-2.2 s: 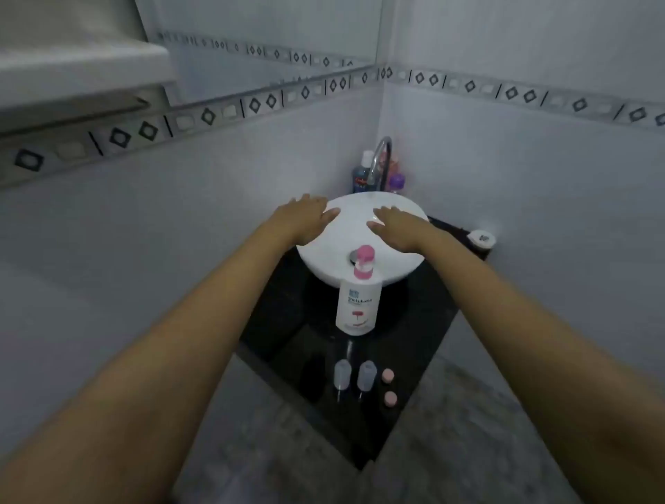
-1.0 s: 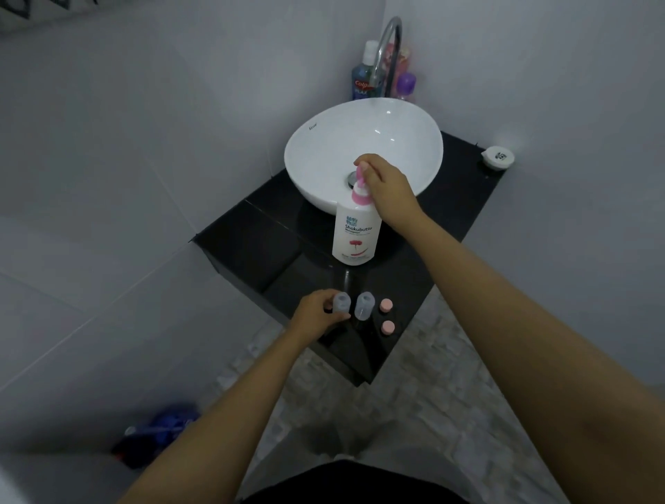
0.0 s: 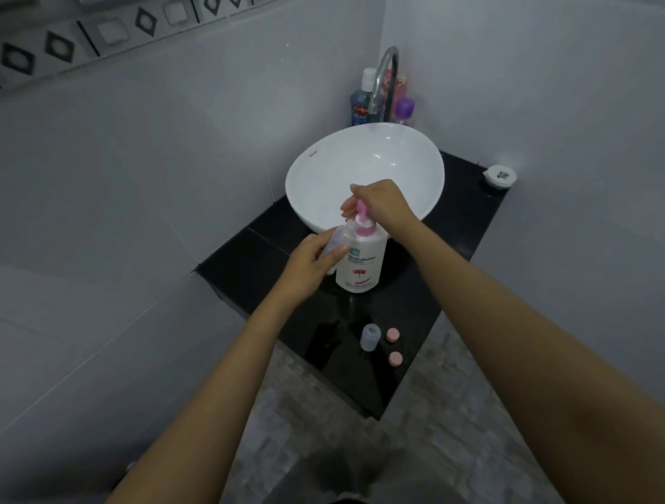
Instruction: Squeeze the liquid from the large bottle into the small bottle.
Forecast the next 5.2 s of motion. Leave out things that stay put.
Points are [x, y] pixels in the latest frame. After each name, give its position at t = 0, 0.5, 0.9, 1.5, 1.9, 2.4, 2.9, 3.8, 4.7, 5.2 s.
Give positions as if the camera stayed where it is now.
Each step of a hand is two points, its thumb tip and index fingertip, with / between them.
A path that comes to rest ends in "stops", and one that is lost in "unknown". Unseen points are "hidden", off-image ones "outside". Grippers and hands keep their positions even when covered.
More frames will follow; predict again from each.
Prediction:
small clear plastic bottle: [337, 245] [341, 237] [337, 235] [338, 234] [335, 233] stops
left hand: [348, 243]/[355, 229] [351, 238]/[360, 221] [346, 236]/[344, 218] [348, 234]/[344, 213] [344, 232]/[344, 211] [341, 233]/[336, 214] [343, 230]/[338, 211] [344, 231]/[338, 213] stops

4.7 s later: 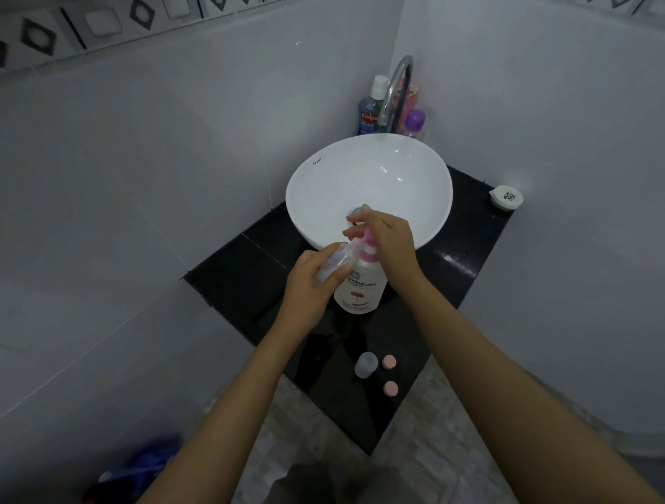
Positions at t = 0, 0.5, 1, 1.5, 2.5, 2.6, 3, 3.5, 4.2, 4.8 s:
right hand: [365, 207]/[348, 220] [366, 214]/[349, 229] [363, 212]/[348, 231] [364, 219]/[347, 226] [366, 222]/[348, 234] [364, 222]/[348, 237] [374, 216]/[354, 232] stops

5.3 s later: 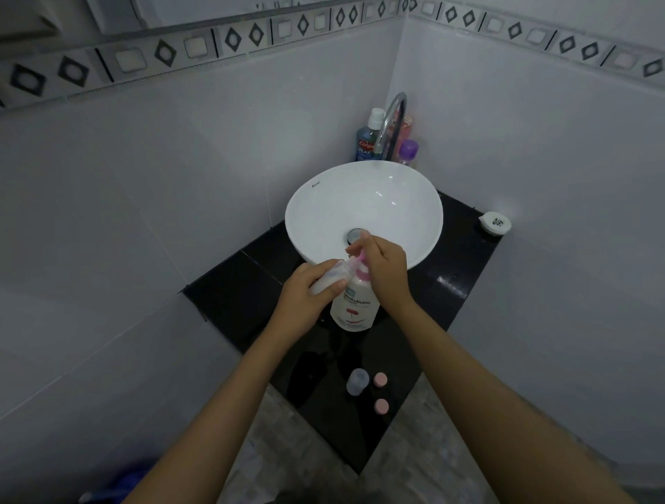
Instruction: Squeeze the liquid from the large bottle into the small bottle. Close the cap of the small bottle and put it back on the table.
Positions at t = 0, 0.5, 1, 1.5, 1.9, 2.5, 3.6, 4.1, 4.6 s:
small clear plastic bottle: [331, 277] [330, 280] [331, 278] [336, 279] [336, 282] [324, 279] [330, 418] [334, 402] [330, 404]
small pink screw cap: [381, 406] [381, 406] [381, 406] [381, 406] [381, 406] [381, 406] [380, 407] [373, 393] [365, 400]
left hand: [344, 278]/[342, 256] [342, 280]/[341, 258] [342, 281]/[339, 258] [347, 284]/[344, 267] [345, 285]/[341, 270] [331, 280]/[327, 262] [338, 429]/[337, 405] [342, 409]/[347, 380] [340, 405]/[348, 390]
right hand: [367, 237]/[351, 252] [363, 243]/[347, 252] [361, 241]/[347, 244] [360, 229]/[353, 236] [364, 236]/[355, 238] [378, 237]/[370, 236] [373, 404]/[376, 404] [380, 386]/[370, 376] [365, 390]/[362, 391]

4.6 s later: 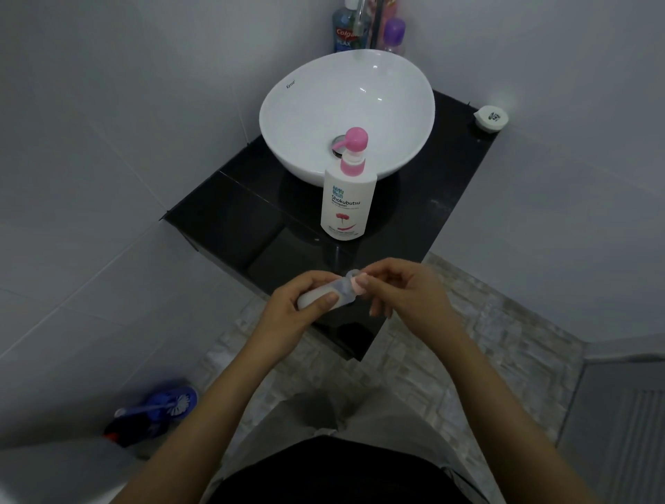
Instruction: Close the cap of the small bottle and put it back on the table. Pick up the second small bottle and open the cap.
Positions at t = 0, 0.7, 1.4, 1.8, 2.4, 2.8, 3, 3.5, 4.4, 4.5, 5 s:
small clear plastic bottle: [325, 294] [318, 294] [318, 295] [317, 293] [306, 293] [311, 284] [312, 282] stops
small clear plastic bottle: [352, 275] [352, 275] [352, 275] [352, 275] [352, 275] [352, 275] [352, 275] [353, 280] [313, 163] [312, 163] [306, 163]
small pink screw cap: [359, 284] [352, 284] [349, 284] [347, 285] [317, 272] stops
left hand: [335, 293]/[342, 280] [327, 291]/[336, 277] [327, 289]/[336, 279] [332, 294]/[334, 280] [319, 294]/[312, 276] [321, 289]/[311, 274] [326, 291]/[311, 269] [362, 289]/[355, 267] [326, 170]/[317, 154] [323, 168]/[318, 149] [316, 166]/[312, 146]
right hand: [359, 276]/[356, 279] [353, 275]/[355, 280] [351, 272]/[347, 269] [352, 276]/[344, 281] [365, 271]/[354, 275] [388, 264]/[371, 276] [387, 256]/[373, 269] [387, 155]/[388, 144] [340, 109]/[329, 136] stops

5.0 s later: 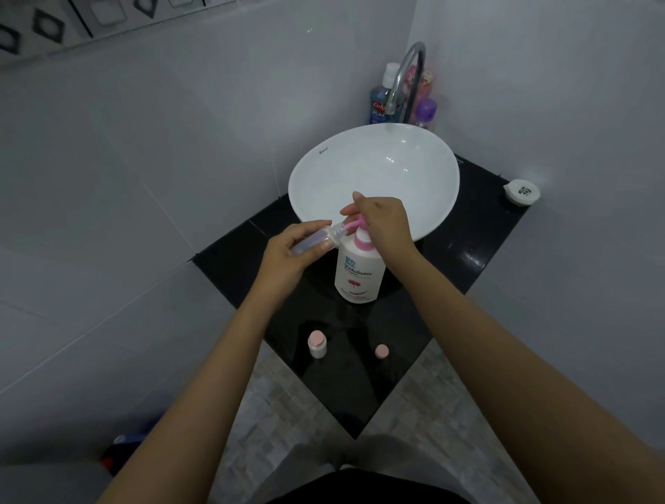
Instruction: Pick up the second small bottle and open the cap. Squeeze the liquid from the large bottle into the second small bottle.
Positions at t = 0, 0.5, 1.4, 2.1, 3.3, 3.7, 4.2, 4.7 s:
left hand: [328, 241]/[327, 221] [337, 235]/[337, 214] [334, 242]/[333, 226] [337, 244]/[336, 229] [339, 242]/[338, 228] [338, 237]/[337, 223] [338, 238]/[338, 224] [339, 242]/[340, 228]
right hand: [356, 194]/[344, 214] [351, 192]/[339, 215] [351, 202]/[338, 219] [354, 209]/[338, 225] [359, 206]/[340, 218] [362, 198]/[343, 211] [359, 198]/[342, 216] [360, 205]/[341, 220]

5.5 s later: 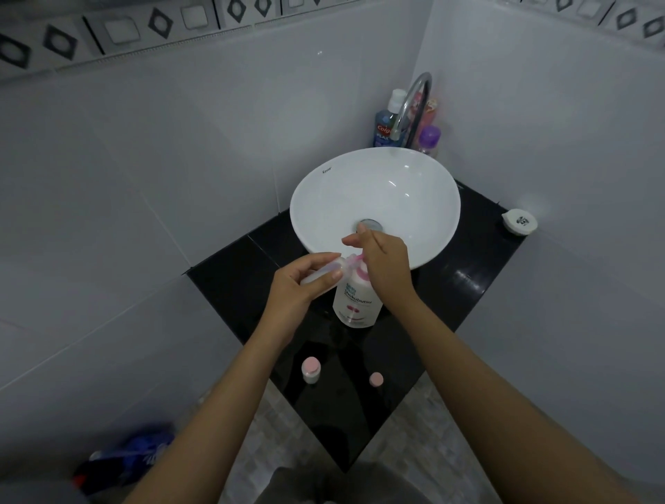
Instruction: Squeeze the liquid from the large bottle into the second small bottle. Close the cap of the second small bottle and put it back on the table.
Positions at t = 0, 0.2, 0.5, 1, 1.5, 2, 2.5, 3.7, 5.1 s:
small clear plastic bottle: [325, 271] [327, 273] [327, 270] [325, 274] [329, 275] [329, 281] [325, 271] [321, 274] [305, 393]
left hand: [337, 270]/[338, 253] [341, 272]/[341, 255] [339, 270]/[341, 253] [337, 271]/[340, 256] [341, 273]/[343, 258] [328, 265]/[338, 258] [335, 273]/[335, 253] [330, 277]/[332, 256] [306, 398]/[315, 372]
right hand: [364, 227]/[344, 239] [364, 234]/[343, 243] [362, 227]/[344, 237] [362, 233]/[344, 241] [361, 237]/[344, 247] [367, 231]/[367, 231] [369, 232]/[356, 249] [367, 234]/[355, 250] [372, 371]/[370, 370]

